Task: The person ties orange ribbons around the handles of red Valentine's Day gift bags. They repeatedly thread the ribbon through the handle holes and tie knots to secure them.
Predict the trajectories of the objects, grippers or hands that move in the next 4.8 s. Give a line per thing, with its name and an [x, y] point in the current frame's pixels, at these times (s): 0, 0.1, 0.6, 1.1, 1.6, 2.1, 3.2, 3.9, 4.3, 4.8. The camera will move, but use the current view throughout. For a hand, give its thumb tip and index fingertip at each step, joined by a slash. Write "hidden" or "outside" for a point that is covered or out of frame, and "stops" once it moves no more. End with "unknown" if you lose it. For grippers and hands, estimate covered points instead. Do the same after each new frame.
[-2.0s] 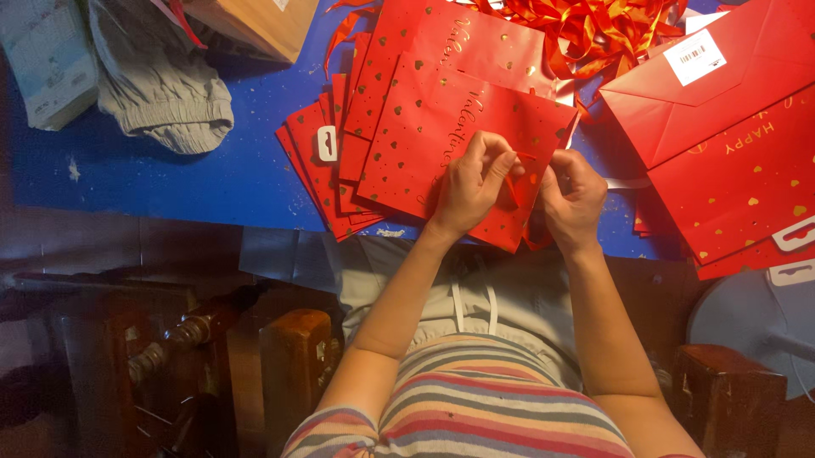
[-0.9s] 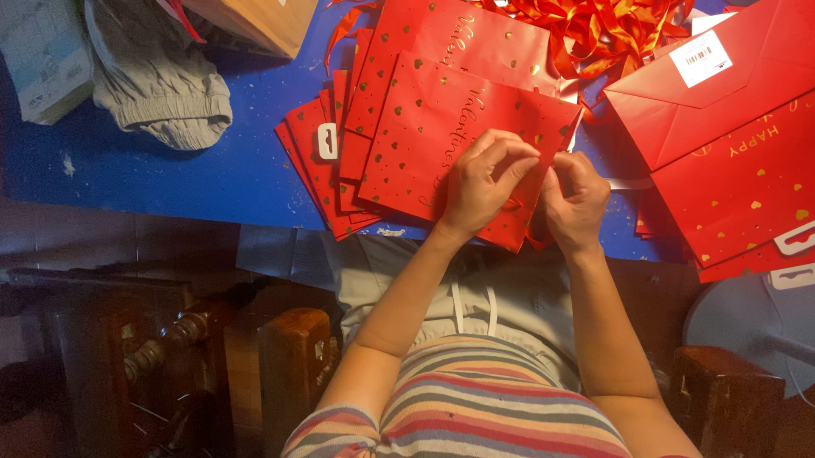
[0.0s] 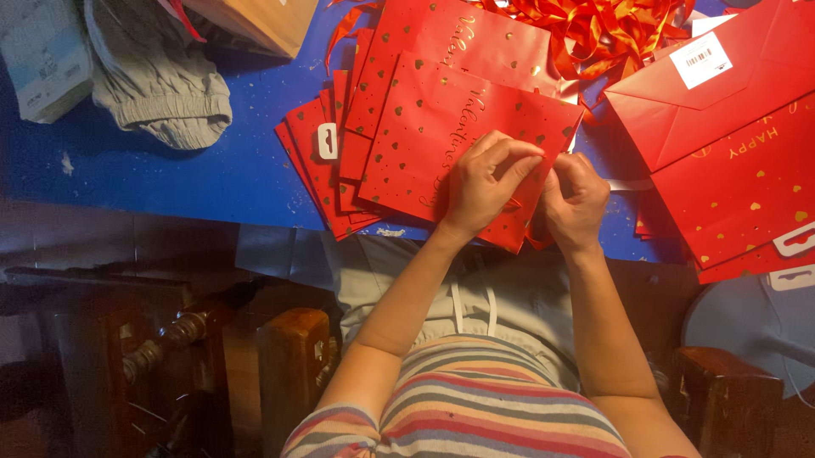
orange-red satin ribbon handle: [514, 198] [513, 194] [536, 153] [507, 143] [503, 124] [505, 130] [502, 131] [504, 133] [505, 140] [483, 143]
left hand: [534, 159]/[532, 145] [520, 151]/[518, 143] [539, 166]/[531, 138] [504, 145]/[498, 139] [530, 162]/[517, 122] [527, 155]/[518, 150] [537, 160]/[531, 151] [528, 159]/[520, 155] [519, 152]/[512, 139] [516, 218]/[522, 200]
right hand: [540, 166]/[544, 157] [539, 166]/[543, 158] [539, 168]/[543, 160] [538, 165]/[542, 158] [539, 165]/[547, 149] [539, 165]/[545, 153] [540, 165]/[548, 156] [542, 162]/[549, 159] [548, 160]/[547, 154] [553, 161]/[563, 146]

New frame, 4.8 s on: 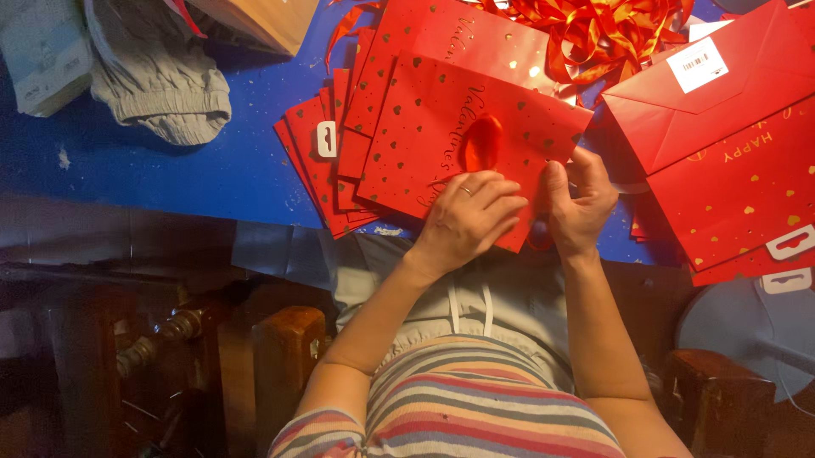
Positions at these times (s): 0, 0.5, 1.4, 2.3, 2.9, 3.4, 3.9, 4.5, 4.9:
red Valentine's gift bag with gold hearts: [471, 150] [466, 129] stops
orange-red satin ribbon handle: [481, 142] [471, 114] [470, 115] [468, 112] [470, 119] [463, 118] [460, 126] [452, 133] [446, 137]
left hand: [513, 218]/[519, 199] [512, 175]/[500, 171] [520, 181]/[508, 175] [518, 181]/[504, 172] [521, 180]/[504, 175] [522, 181]/[502, 175] [522, 180]/[505, 172] stops
right hand: [551, 162]/[561, 147] [539, 173]/[537, 155] [540, 175]/[537, 164] [536, 168]/[541, 162] [547, 167]/[556, 160] [524, 178]/[535, 167] [540, 172]/[545, 168] [529, 175]/[537, 172] [524, 179]/[536, 169]

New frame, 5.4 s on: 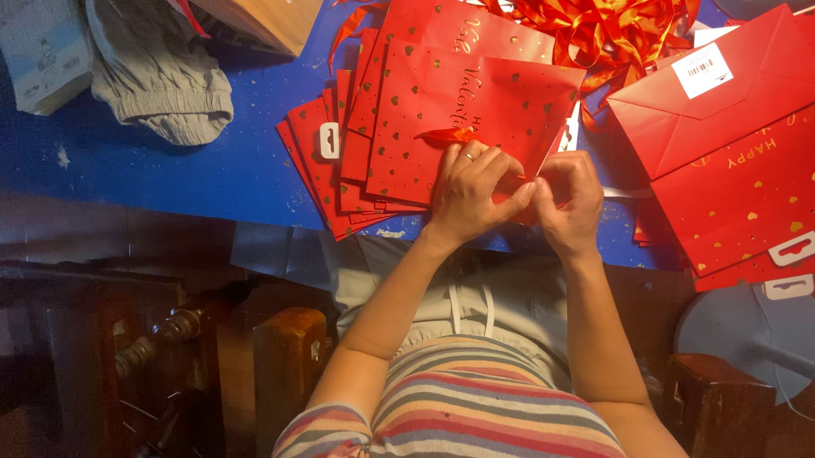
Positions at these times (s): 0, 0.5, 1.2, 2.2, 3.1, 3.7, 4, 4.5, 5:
orange-red satin ribbon handle: [452, 136] [472, 123] [477, 127] [526, 180] stops
right hand: [538, 180]/[548, 173] [546, 169]/[553, 166] [551, 173]/[554, 167] [554, 164]/[559, 156] [537, 183]/[544, 160] [555, 170]/[557, 157] [534, 187]/[537, 166] [539, 179]/[542, 170] [539, 178]/[548, 163]

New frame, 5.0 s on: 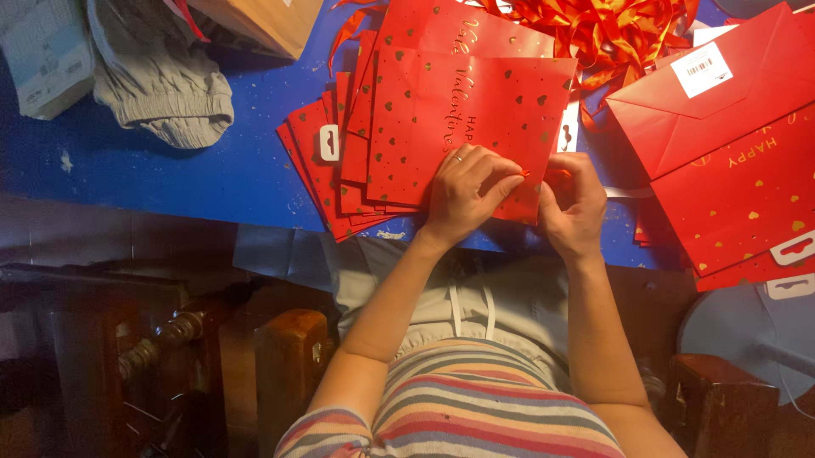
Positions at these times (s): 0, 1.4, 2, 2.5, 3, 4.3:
red Valentine's gift bag with gold hearts: [469, 134] [472, 134] [468, 134] [455, 140] [452, 142] [491, 157]
orange-red satin ribbon handle: [525, 174] [521, 180] [553, 182] [583, 185] hidden hidden
orange-red satin ribbon handle: hidden hidden hidden [548, 227] [548, 227] [555, 167]
left hand: [521, 179]/[512, 171] [517, 184]/[510, 177] [533, 205]/[510, 161] [494, 185]/[488, 159] [495, 191]/[493, 165] [565, 162]/[552, 140]
right hand: [538, 178]/[547, 163] [537, 190]/[531, 175] [520, 200]/[524, 174] [624, 150]/[622, 135] [615, 73]/[613, 49] [577, 182]/[567, 163]

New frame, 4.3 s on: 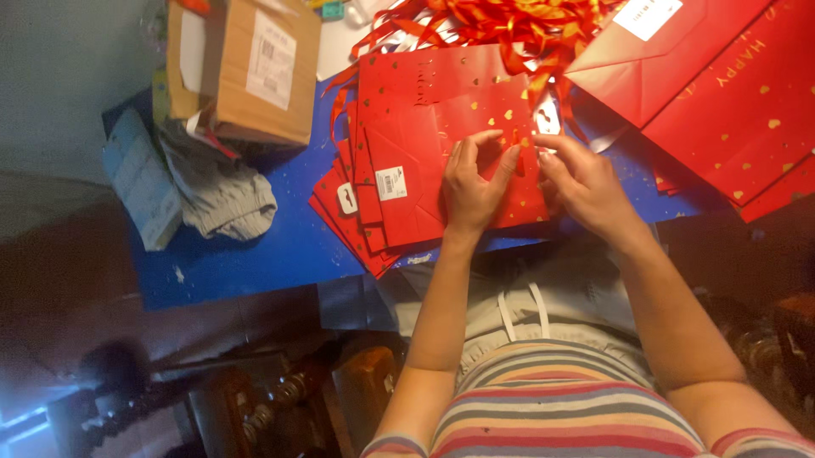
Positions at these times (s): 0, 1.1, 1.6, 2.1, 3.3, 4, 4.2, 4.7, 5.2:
orange-red satin ribbon handle: [520, 153] [503, 152] [500, 143] [493, 147] [502, 160] [484, 150] [489, 139] [480, 151] [490, 161]
left hand: [514, 147]/[498, 133] [492, 160]/[487, 159] [506, 149]/[491, 134] [482, 146]/[478, 146] [487, 137]/[485, 135] [483, 133]/[479, 127] [498, 139]/[485, 119] [483, 136]/[474, 127] [498, 140]/[494, 128]
right hand: [542, 159]/[531, 146] [516, 141]/[520, 133] [521, 144]/[519, 133] [516, 138]/[518, 134] [517, 137]/[516, 128] [518, 138]/[515, 129] [517, 139]/[516, 128] [517, 138]/[515, 130] [525, 139]/[519, 132]

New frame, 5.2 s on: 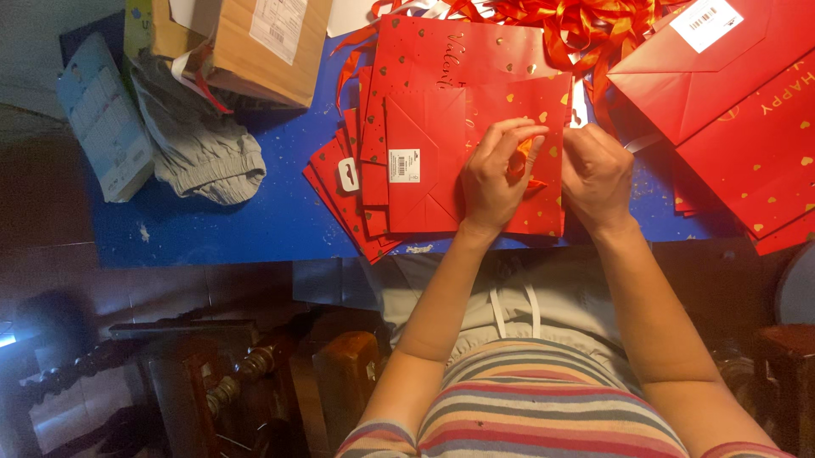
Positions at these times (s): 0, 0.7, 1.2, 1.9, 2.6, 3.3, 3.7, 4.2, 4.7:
left hand: [542, 140]/[541, 126] [525, 138]/[527, 132] [544, 149]/[544, 133] [546, 144]/[546, 125] [531, 138]/[527, 135] [541, 141]/[539, 132] [543, 142]/[542, 128] [525, 142]/[522, 122] [555, 190]/[550, 171]

